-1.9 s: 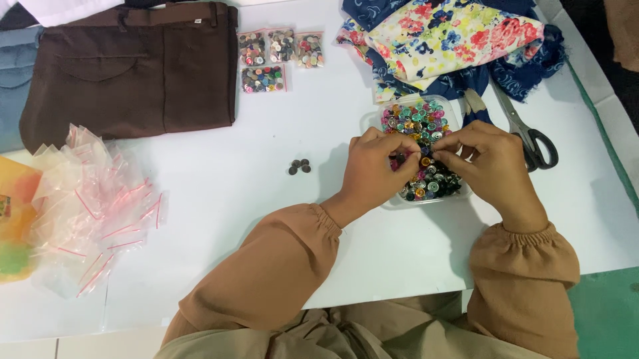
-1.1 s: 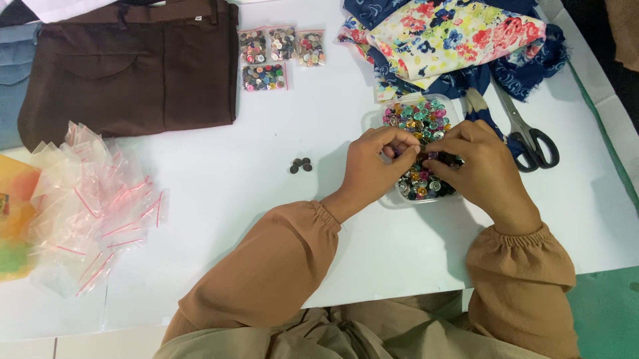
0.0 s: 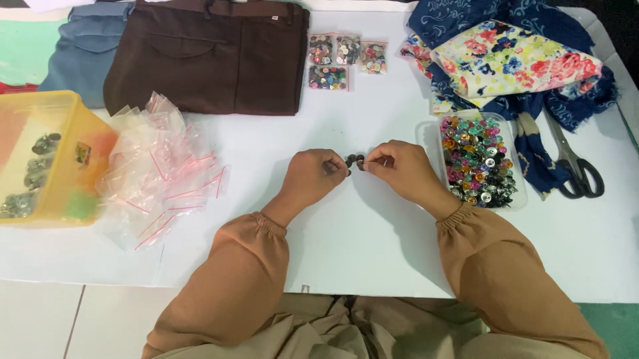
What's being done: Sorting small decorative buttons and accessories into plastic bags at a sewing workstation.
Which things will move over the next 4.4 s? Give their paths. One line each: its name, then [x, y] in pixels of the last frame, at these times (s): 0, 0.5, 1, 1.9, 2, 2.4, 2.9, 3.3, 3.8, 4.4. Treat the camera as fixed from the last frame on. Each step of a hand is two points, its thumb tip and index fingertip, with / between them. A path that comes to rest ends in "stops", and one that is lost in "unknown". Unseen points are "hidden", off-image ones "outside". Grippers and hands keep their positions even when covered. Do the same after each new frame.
dark round button: hidden hidden hidden hidden hidden hidden [465, 153] [397, 166] [361, 175] [361, 176]
left hand: [342, 172]/[343, 170] [340, 159]/[342, 151] [432, 163]/[438, 156] [445, 154]/[442, 155] [444, 154]/[441, 154] [445, 153]/[443, 153] [447, 153]/[445, 152] [341, 159]/[342, 160] [341, 183]/[341, 181] [280, 187]/[280, 180]
right hand: [370, 166]/[368, 164] [425, 132]/[425, 123] [470, 152]/[468, 142] [458, 167]/[462, 161] [457, 167]/[460, 161] [457, 168]/[458, 160] [468, 155]/[471, 150] [404, 165]/[406, 165] [366, 177]/[367, 176] [315, 205]/[320, 205]

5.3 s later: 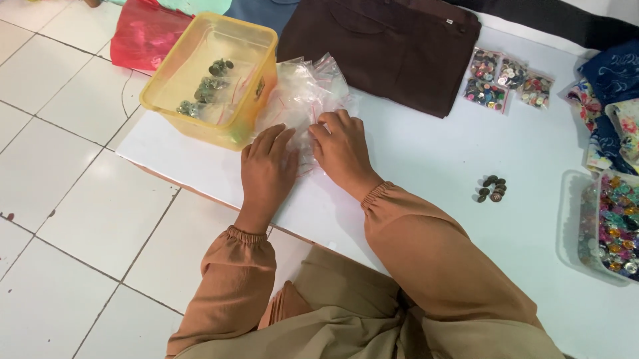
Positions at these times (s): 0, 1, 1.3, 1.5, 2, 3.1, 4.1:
small clear zip bag: hidden [368, 141] [480, 154] [506, 162] [507, 157] [508, 169] [506, 181]
left hand: [293, 151]/[293, 132] [350, 137]/[351, 137] [457, 156]/[461, 141] [498, 163]/[503, 158] [494, 156]/[495, 157] [508, 163]/[501, 165] [511, 193]/[530, 161]
right hand: [318, 141]/[312, 132] [392, 134]/[384, 130] [489, 153]/[494, 132] [525, 161]/[534, 139] [535, 166]/[532, 162] [532, 174]/[531, 178] [513, 184]/[510, 173]

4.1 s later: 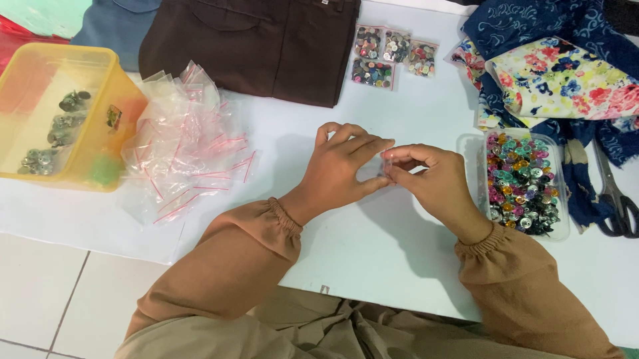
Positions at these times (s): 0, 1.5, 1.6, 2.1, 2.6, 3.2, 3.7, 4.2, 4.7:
small clear zip bag: [379, 166] [362, 148] [362, 147] [360, 147] [364, 160] [357, 148] [358, 148] [360, 150] [365, 159]
dark round button: [378, 184] [378, 184] [379, 184] [381, 186] [355, 162] hidden hidden hidden hidden
left hand: [387, 177]/[392, 143] [377, 158]/[370, 127] [377, 159]/[370, 125] [377, 161]/[374, 125] [388, 179]/[387, 141] [378, 160]/[375, 124] [378, 162]/[374, 126] [377, 163]/[375, 128] [386, 177]/[387, 141]
right hand: [389, 167]/[384, 157] [391, 185]/[382, 173] [386, 188]/[378, 177] [384, 189]/[382, 184] [387, 156]/[392, 153] [392, 180]/[388, 175] [388, 183]/[379, 179] [399, 179]/[395, 176] [390, 162]/[382, 158]

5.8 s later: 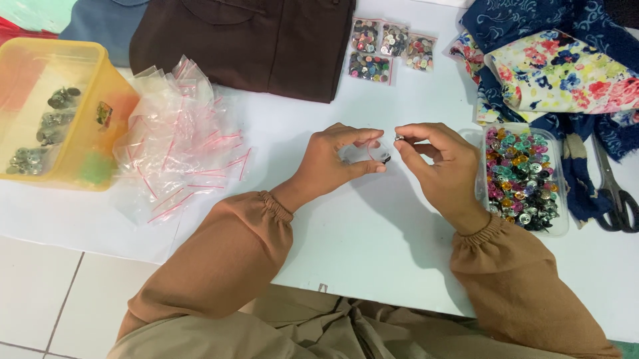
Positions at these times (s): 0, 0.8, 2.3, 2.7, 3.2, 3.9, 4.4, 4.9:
small clear zip bag: [361, 152] [359, 138] [359, 154] [285, 181] outside [53, 134] [48, 140] [48, 140]
left hand: [381, 168]/[379, 133] [378, 151]/[372, 118] [363, 171]/[368, 162] [293, 199]/[293, 182] outside [28, 145]/[31, 149] [102, 132]/[105, 137] [411, 188]/[409, 191]
right hand: [399, 141]/[401, 130] [387, 164]/[379, 159] [373, 147]/[379, 139] [299, 163]/[297, 142] [31, 156]/[0, 163] [70, 136]/[79, 138] [152, 139]/[131, 142] [407, 226]/[398, 222]

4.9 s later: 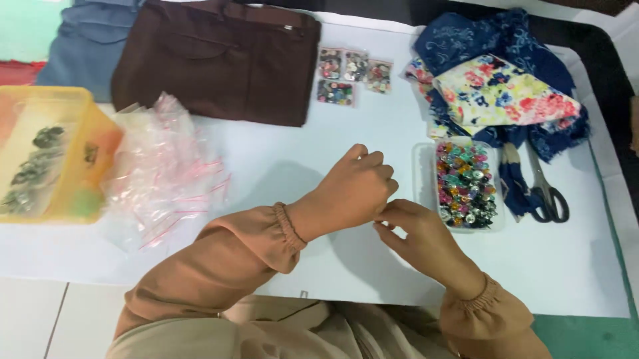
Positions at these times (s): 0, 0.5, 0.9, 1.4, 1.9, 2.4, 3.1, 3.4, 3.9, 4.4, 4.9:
pink button: hidden hidden hidden [373, 182] [361, 184] [350, 185] stops
pink button: hidden [468, 207] [431, 200] [390, 192] [363, 190] stops
pink button: hidden hidden hidden hidden hidden hidden hidden hidden [434, 178] [363, 172] [351, 181]
left hand: [381, 192]/[379, 195] [446, 201]/[445, 198] [453, 201]/[450, 197] [376, 185]/[375, 180] [356, 189]/[362, 177] [441, 203]/[440, 195] [439, 200]/[436, 198] [440, 197]/[437, 199] [434, 180]/[435, 176] [362, 176]/[362, 174] [348, 184]/[350, 181]
right hand: [379, 225]/[371, 222] [477, 212]/[473, 196] [468, 210]/[469, 199] [393, 195]/[393, 190] [379, 191]/[381, 180] [451, 195]/[447, 186] [449, 197]/[450, 186] [460, 191]/[459, 184] [450, 197]/[449, 188] [447, 195]/[448, 193] [443, 192]/[446, 188]

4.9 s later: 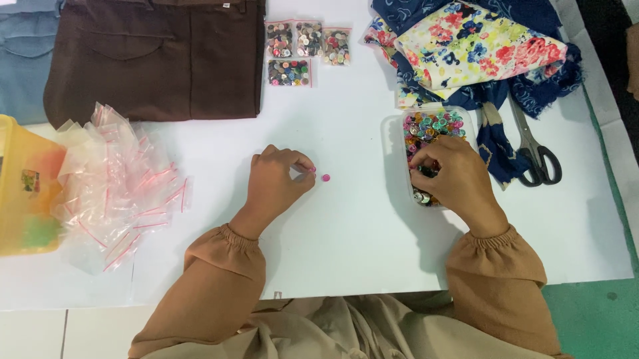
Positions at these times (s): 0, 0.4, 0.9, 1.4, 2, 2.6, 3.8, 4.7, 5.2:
pink button: [410, 168] [353, 171] [325, 167] stops
pink button: hidden hidden hidden hidden hidden [414, 146] [312, 182] [317, 181] hidden
pink button: hidden hidden hidden hidden hidden [424, 143] [324, 181] hidden hidden
left hand: [309, 174]/[309, 171] [309, 172]/[311, 168] [309, 181]/[309, 166] [312, 178]/[314, 163] [406, 160]/[407, 149] [408, 151]/[406, 146] [309, 185]/[306, 180] [398, 145]/[403, 141] [454, 129]/[464, 126]
right hand: [411, 169]/[413, 164] [354, 176]/[353, 170] [330, 171]/[324, 165] [325, 178]/[321, 166] [435, 143]/[429, 132] [428, 145]/[428, 135] [328, 180]/[334, 182] [488, 134]/[474, 125] [472, 146]/[467, 136]

